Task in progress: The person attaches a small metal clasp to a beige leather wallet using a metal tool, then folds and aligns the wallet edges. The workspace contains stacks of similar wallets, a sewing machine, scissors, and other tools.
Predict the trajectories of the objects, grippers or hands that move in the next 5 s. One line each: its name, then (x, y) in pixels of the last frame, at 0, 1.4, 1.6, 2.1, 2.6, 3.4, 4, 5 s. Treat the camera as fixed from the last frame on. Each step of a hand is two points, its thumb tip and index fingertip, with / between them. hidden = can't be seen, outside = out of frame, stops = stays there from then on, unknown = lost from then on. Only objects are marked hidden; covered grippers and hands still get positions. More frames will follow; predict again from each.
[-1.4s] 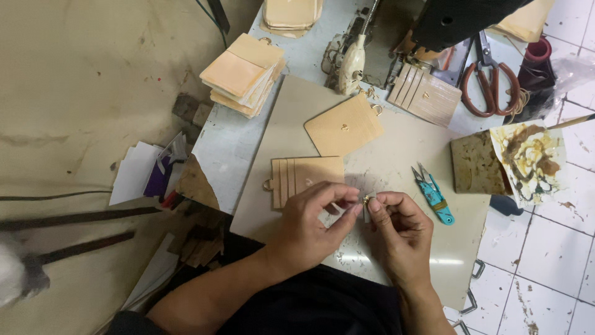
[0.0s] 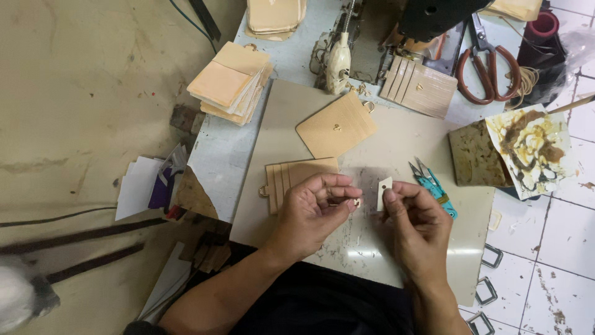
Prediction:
small gold metal clasp: (356, 202) (368, 206) (372, 207) stops
left hand: (355, 206)/(352, 185) (365, 214)/(364, 198) (366, 214)/(368, 199) (371, 215)/(373, 206) stops
right hand: (389, 195)/(388, 189) (377, 210)/(373, 213) (380, 208)/(378, 211) (380, 207)/(378, 211) (382, 206)/(378, 208) (378, 209)/(374, 213) (379, 208)/(375, 212) (375, 208)/(376, 203)

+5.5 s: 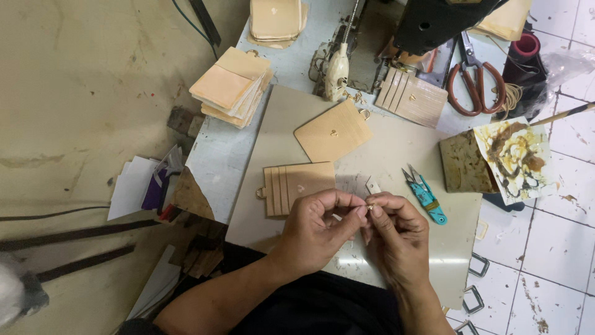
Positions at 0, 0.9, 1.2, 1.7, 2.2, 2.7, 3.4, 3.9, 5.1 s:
beige leather card wallet with white lining: (299, 188) (299, 188) (299, 188) (299, 188) (299, 188) (299, 188) (299, 188) (299, 188) (307, 197)
left hand: (366, 212)/(369, 210) (363, 218)/(365, 210) (362, 216)/(364, 210) (362, 212)/(357, 216) (363, 219)/(365, 220) (361, 220)/(359, 221) (366, 220)/(364, 220) (350, 94)/(352, 107) (306, 231)/(296, 172)
right hand: (374, 210)/(369, 204) (372, 212)/(369, 202) (372, 214)/(371, 207) (367, 217)/(367, 210) (370, 218)/(368, 210) (368, 218)/(365, 211) (368, 223)/(363, 217) (414, 219)/(412, 210) (400, 214)/(401, 209)

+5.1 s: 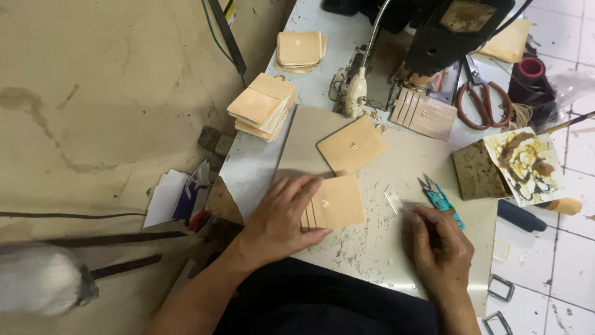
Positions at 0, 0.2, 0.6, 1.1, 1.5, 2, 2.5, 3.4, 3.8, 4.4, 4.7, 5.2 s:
beige leather card wallet with white lining: (328, 204) (333, 209) (337, 212) (348, 223) (349, 223) (352, 218) (350, 218) (351, 225) (351, 217) (347, 229) (343, 224) (340, 223)
left hand: (329, 234)/(319, 179) (332, 241)/(324, 190) (335, 242)/(327, 202) (346, 241)/(335, 207) (347, 247)/(352, 197) (342, 225)/(344, 208) (350, 224)/(345, 213) (355, 202)/(347, 215) (374, 248)/(355, 187) (340, 208)/(348, 195) (323, 202)/(326, 198) (316, 203)/(314, 204)
right hand: (417, 218)/(417, 213) (411, 220)/(414, 210) (381, 232)/(375, 209) (388, 243)/(373, 227) (388, 236)/(377, 231) (389, 205)/(385, 202) (357, 218)/(361, 204) (355, 213)/(358, 205) (364, 207)/(364, 202) (364, 213)/(362, 213) (368, 217)/(368, 222) (365, 218)/(366, 219)

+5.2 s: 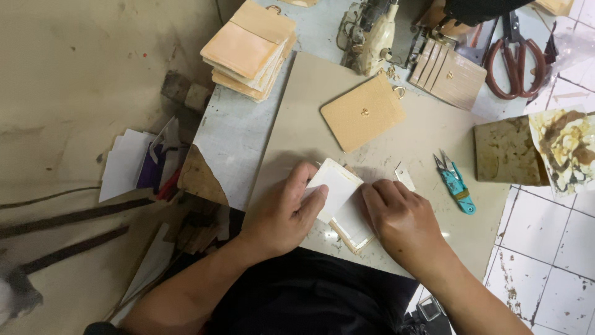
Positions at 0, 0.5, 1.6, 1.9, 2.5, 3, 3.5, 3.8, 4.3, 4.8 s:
beige leather card wallet with white lining: (345, 206) (345, 205) (357, 207) (350, 207) (347, 206) (348, 205) (351, 206) stops
left hand: (322, 187)/(317, 186) (321, 192)/(315, 190) (330, 209)/(323, 214) (329, 210)/(321, 213) (326, 211)/(322, 212) (326, 212)/(323, 212) (327, 211)/(324, 213) (328, 211)/(323, 215) stops
right hand: (371, 198)/(372, 200) (375, 194)/(374, 186) (385, 200)/(393, 183) (395, 198)/(380, 202) (396, 193)/(381, 204) (385, 192)/(379, 197) (381, 190)/(377, 195) (370, 185)/(373, 185) (371, 184)/(373, 181) (373, 185)/(379, 186)

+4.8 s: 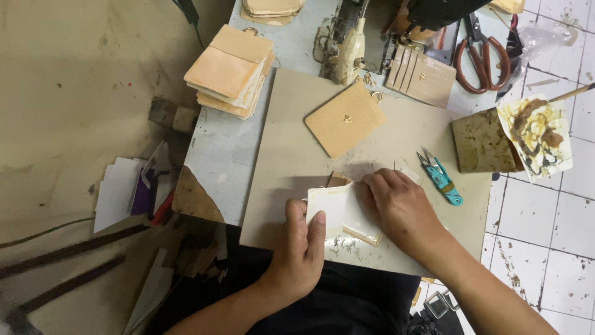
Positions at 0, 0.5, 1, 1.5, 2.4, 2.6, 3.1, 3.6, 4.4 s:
right hand: (359, 186)/(366, 187) (365, 190)/(371, 190) (370, 192)/(376, 195) (370, 192)/(370, 182) (374, 194)/(377, 188) (375, 195)/(379, 187) (375, 194)/(384, 197) (376, 194)/(386, 193) (391, 195)/(387, 194)

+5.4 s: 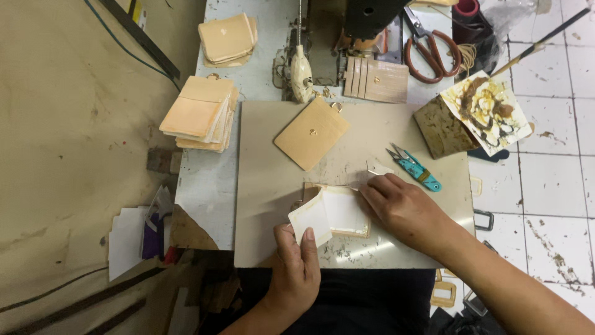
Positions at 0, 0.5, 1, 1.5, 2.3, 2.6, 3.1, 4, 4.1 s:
beige leather card wallet with white lining: (331, 212) (331, 212) (328, 211) (340, 241) (380, 170) (384, 144) (381, 133) (417, 129) (416, 131)
left hand: (309, 236)/(302, 239) (309, 234)/(301, 239) (301, 236)/(296, 236) (335, 221)/(323, 201) (364, 128)/(372, 91) (365, 91)/(381, 62) (371, 84)/(379, 56) (373, 95)/(386, 65) (368, 98)/(385, 65)
right hand: (360, 198)/(368, 195) (357, 199)/(357, 188) (355, 201)/(358, 185) (345, 211)/(344, 218) (388, 129)/(396, 149) (390, 106)/(397, 124) (387, 96)/(384, 115) (430, 88)/(427, 101) (432, 88)/(421, 99)

